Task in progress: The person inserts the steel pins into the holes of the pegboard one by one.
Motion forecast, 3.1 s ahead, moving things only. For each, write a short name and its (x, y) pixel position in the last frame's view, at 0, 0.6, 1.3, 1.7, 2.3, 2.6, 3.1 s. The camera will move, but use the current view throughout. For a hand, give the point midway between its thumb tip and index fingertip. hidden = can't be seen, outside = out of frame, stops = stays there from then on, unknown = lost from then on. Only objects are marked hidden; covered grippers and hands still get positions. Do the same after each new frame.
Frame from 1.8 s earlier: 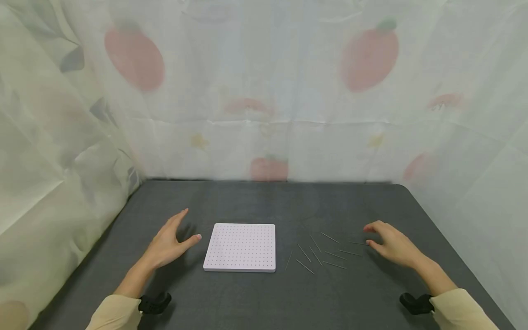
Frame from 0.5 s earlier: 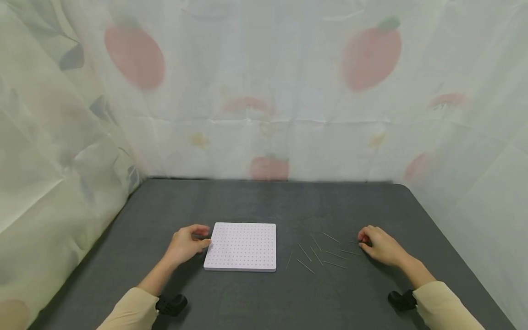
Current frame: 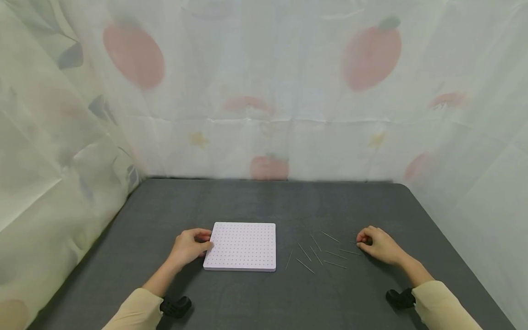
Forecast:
thin steel pin: (354, 242) (353, 242) (352, 242) (350, 241) (343, 230) (333, 224) (314, 215)
right hand: (353, 246) (353, 246) (353, 245) (353, 244) (344, 233) (333, 226) (314, 218)

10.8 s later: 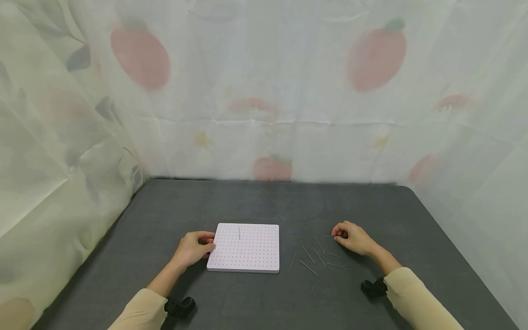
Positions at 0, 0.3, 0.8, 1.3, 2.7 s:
thin steel pin: (328, 237) (329, 237) (328, 239) (328, 236) (305, 220)
right hand: (329, 240) (328, 241) (328, 241) (329, 239) (303, 221)

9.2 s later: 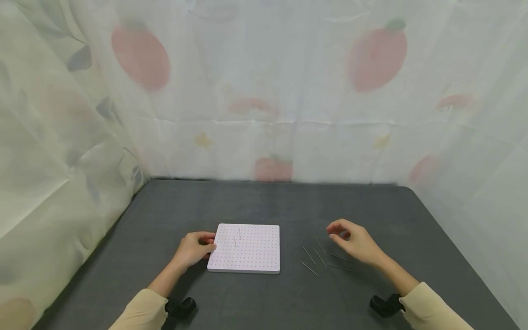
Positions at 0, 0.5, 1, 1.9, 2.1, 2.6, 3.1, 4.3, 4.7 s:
thin steel pin: hidden (351, 254) (350, 254) (350, 254) (350, 254) (349, 254) (348, 245) (318, 222) (304, 221)
right hand: (324, 236) (339, 244) (345, 253) (350, 258) (350, 258) (351, 258) (349, 248) (319, 224) (304, 223)

